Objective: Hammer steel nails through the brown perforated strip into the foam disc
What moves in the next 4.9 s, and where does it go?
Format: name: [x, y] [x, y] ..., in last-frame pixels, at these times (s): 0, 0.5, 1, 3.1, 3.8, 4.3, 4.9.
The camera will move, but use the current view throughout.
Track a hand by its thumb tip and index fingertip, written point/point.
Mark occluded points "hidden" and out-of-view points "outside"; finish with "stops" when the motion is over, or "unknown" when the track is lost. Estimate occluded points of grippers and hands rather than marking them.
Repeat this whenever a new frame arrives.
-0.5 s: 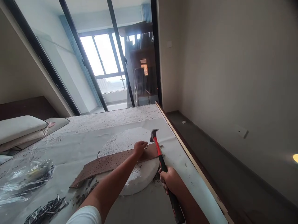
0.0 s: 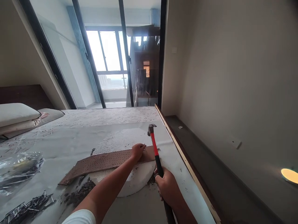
red and black claw hammer: [160, 170] [157, 171] [154, 175] [156, 184] [161, 189] [166, 182] [166, 173]
steel nail: hidden hidden hidden hidden outside [97, 189] [147, 146]
left hand: [146, 145]/[146, 148] [147, 146]/[147, 149] [146, 147]/[146, 151] [119, 156]/[123, 154] outside [99, 190]/[93, 199] [148, 144]/[147, 149]
right hand: [155, 177]/[154, 174] [152, 179]/[152, 176] [150, 181]/[150, 180] [149, 189]/[150, 188] [154, 192]/[156, 191] [159, 187]/[162, 185] [159, 172]/[162, 173]

